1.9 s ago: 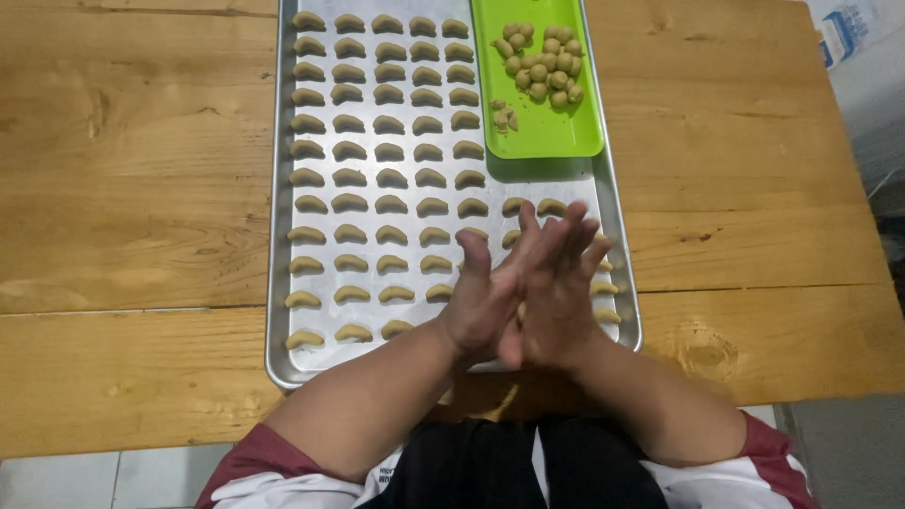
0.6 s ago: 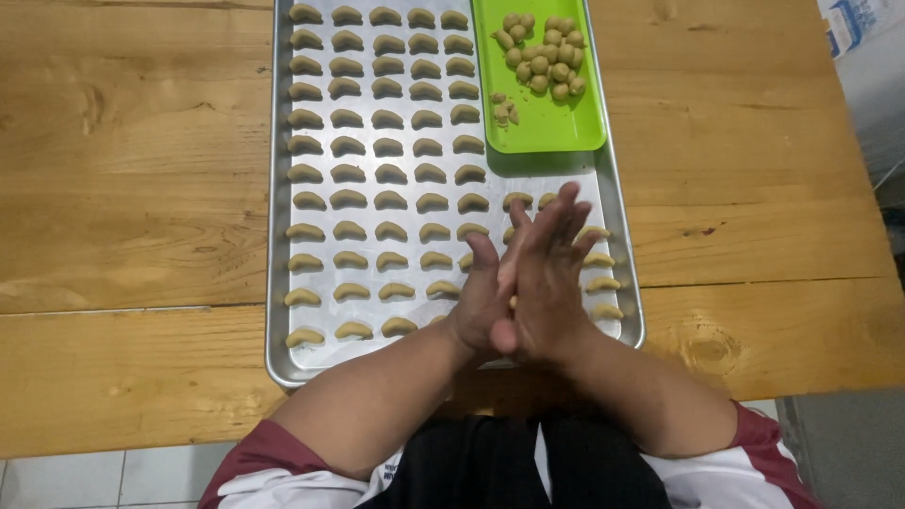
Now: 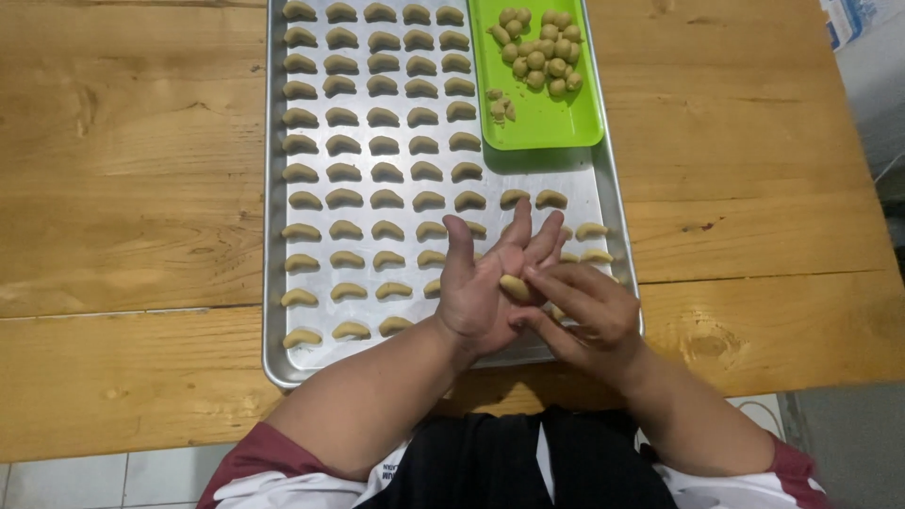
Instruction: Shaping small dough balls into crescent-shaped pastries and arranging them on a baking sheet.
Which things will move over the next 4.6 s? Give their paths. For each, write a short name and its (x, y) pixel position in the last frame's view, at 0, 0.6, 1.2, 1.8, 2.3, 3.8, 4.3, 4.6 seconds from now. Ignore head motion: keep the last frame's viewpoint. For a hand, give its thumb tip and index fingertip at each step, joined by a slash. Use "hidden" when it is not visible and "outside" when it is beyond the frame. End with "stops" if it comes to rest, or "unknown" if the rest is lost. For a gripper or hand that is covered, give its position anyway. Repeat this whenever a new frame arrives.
small dough piece: (515, 287) (563, 233) (594, 198) (590, 193) stops
left hand: (430, 222)/(529, 196) (563, 267)/(554, 212) (519, 220)/(508, 193) (505, 210)/(505, 200) (503, 206)/(520, 204) (427, 217)/(541, 188) (437, 202)/(533, 181) (443, 209)/(548, 181)
right hand: (509, 310)/(522, 272) (533, 301)/(535, 322) (596, 202)/(597, 185) (593, 198)/(605, 172) (565, 97)/(573, 81) (485, 299)/(521, 174) (477, 336)/(534, 188) (507, 267)/(575, 146)

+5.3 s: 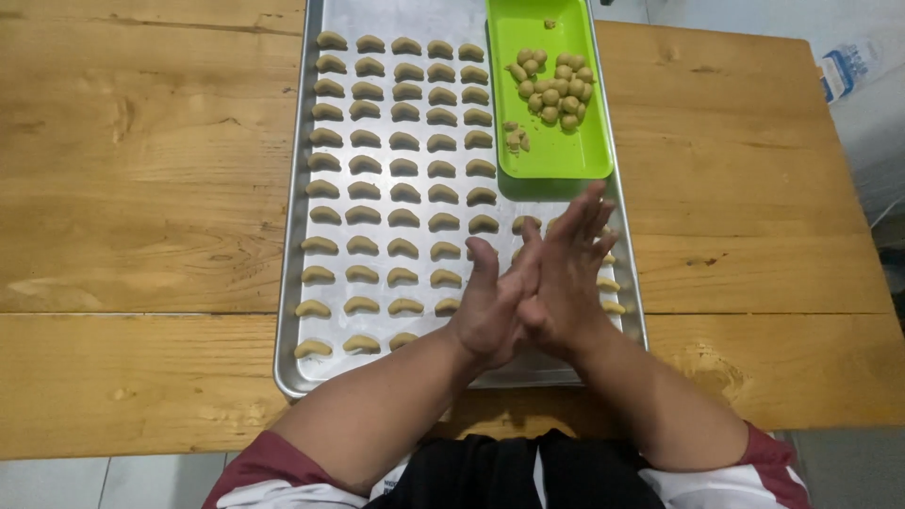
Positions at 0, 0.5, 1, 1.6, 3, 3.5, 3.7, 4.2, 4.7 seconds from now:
left hand: (467, 240)/(567, 206) (464, 251)/(589, 202) (460, 255)/(578, 209) (452, 241)/(564, 212) (546, 265)/(536, 216) (484, 222)/(475, 207) (491, 219)/(479, 204) (498, 224)/(484, 215) (496, 226)/(486, 217)
right hand: (522, 322)/(578, 198) (503, 354)/(565, 209) (483, 416)/(536, 254) (501, 388)/(554, 230) (526, 300)/(525, 326) (538, 198)/(539, 184) (523, 197)/(525, 184) (527, 204)/(525, 189) (534, 199)/(525, 187)

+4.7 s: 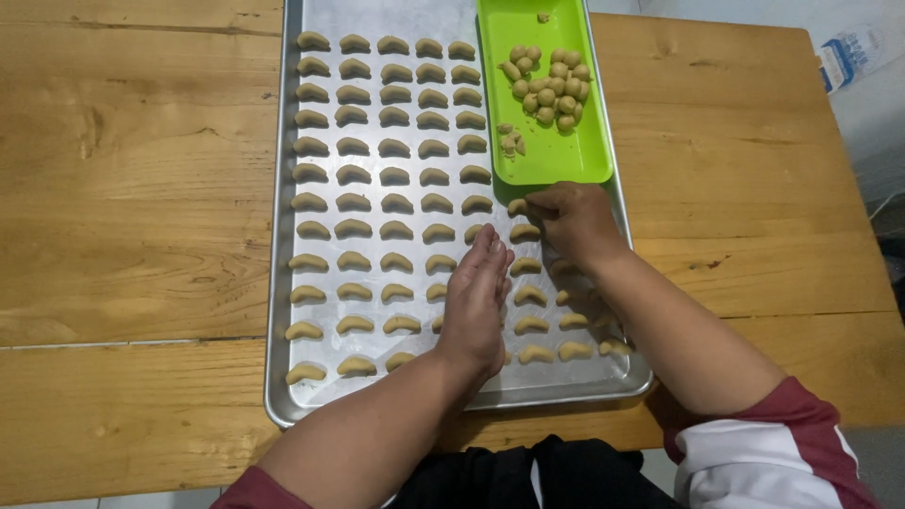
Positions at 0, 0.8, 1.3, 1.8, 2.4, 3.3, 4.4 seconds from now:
small dough piece: (566, 123) (559, 124) (511, 313) hidden hidden hidden (519, 329)
left hand: (497, 247)/(486, 232) (501, 244)/(494, 232) (475, 236)/(544, 252) (484, 294)/(570, 231) (463, 286)/(561, 234) (489, 326)/(598, 233) (436, 255)/(535, 224)
right hand: (534, 210)/(524, 197) (561, 124)/(578, 108) (511, 338)/(500, 290) (505, 379)/(555, 237) (536, 333)/(593, 206) (493, 459)/(545, 296) (516, 352)/(539, 294)

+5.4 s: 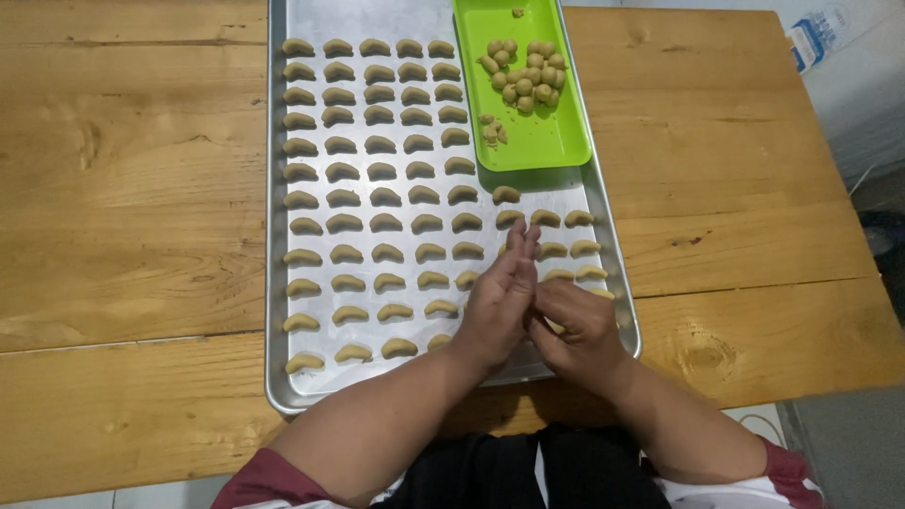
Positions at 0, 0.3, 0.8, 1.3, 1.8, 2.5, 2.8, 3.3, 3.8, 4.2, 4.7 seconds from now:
small dough piece: (547, 227) (558, 210) (540, 189) (541, 190) stops
small dough piece: (543, 92) (543, 92) (543, 92) (543, 92) (541, 81) (483, 289) hidden hidden hidden hidden hidden
left hand: (529, 262)/(523, 223) (475, 231)/(469, 199) (483, 229)/(478, 217) (484, 227)/(479, 217) (485, 229)/(492, 218) (474, 214)/(518, 209) (448, 217)/(553, 215) (467, 248)/(528, 216) (442, 275)/(558, 210) (455, 261)/(555, 220) (439, 252)/(552, 222)
right hand: (520, 304)/(505, 309) (565, 217)/(572, 197) (550, 194)/(546, 182) (555, 187)/(555, 175) (542, 99)/(537, 93) (482, 295)/(479, 285) (484, 347)/(473, 213) (483, 372)/(522, 229) (497, 337)/(566, 201) (488, 357)/(549, 216) (467, 417)/(509, 259)

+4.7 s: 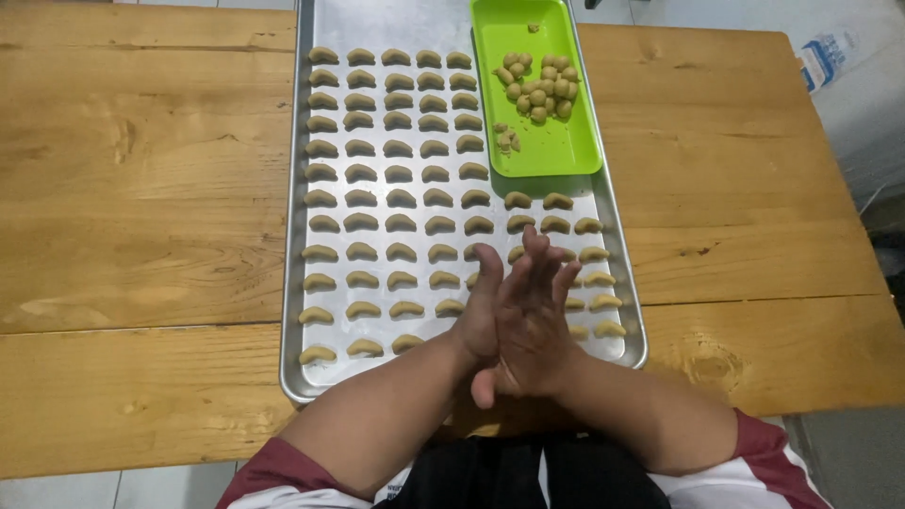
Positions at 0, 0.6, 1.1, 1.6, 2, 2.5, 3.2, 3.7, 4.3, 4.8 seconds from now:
small dough piece: hidden hidden (511, 293) (513, 298) (515, 303) (518, 310) hidden hidden hidden (529, 313)
left hand: (459, 245)/(567, 223) (478, 238)/(566, 224) (435, 226)/(527, 225) (444, 229)/(517, 218) (462, 229)/(524, 220) (459, 239)/(533, 233) (456, 233)/(568, 201) (485, 254)/(562, 230) (459, 266)/(562, 218) (466, 260)/(548, 228)
right hand: (476, 411)/(524, 258) (499, 298)/(580, 195) (505, 315)/(516, 254) (513, 317)/(499, 284) (515, 318)/(503, 311) (506, 339)/(523, 221) (511, 327)/(561, 208) (521, 339)/(585, 203) (471, 411)/(528, 253) (490, 338)/(541, 218)

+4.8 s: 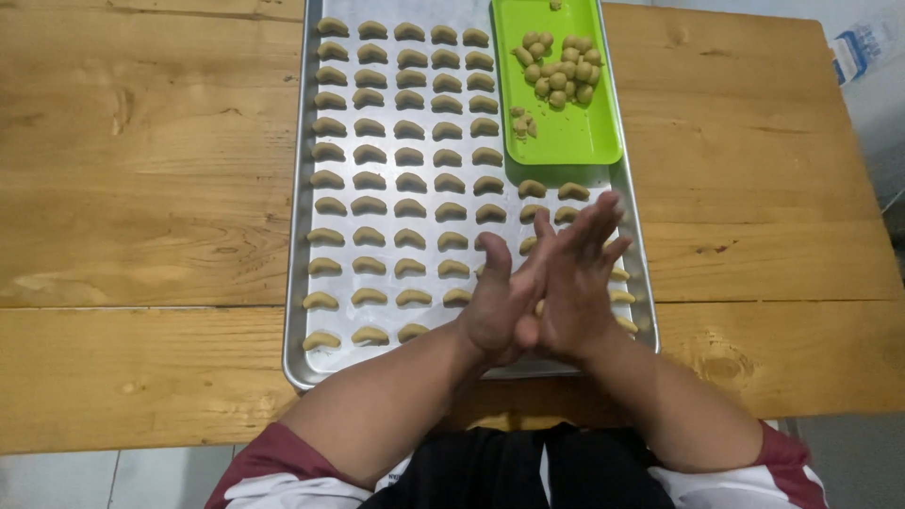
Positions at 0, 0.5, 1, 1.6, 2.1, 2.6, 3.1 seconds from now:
small dough piece: (540, 307) hidden hidden hidden (521, 289) (553, 270) (582, 253)
left hand: (475, 250)/(560, 216) (491, 263)/(571, 223) (469, 247)/(560, 211) (494, 259)/(581, 195) (446, 229)/(525, 204) (565, 258)/(562, 212) (539, 242)/(516, 200)
right hand: (498, 330)/(552, 205) (539, 313)/(616, 179) (517, 312)/(602, 187) (517, 306)/(587, 187) (519, 328)/(539, 271) (541, 312)/(534, 316) (580, 261)/(583, 244)

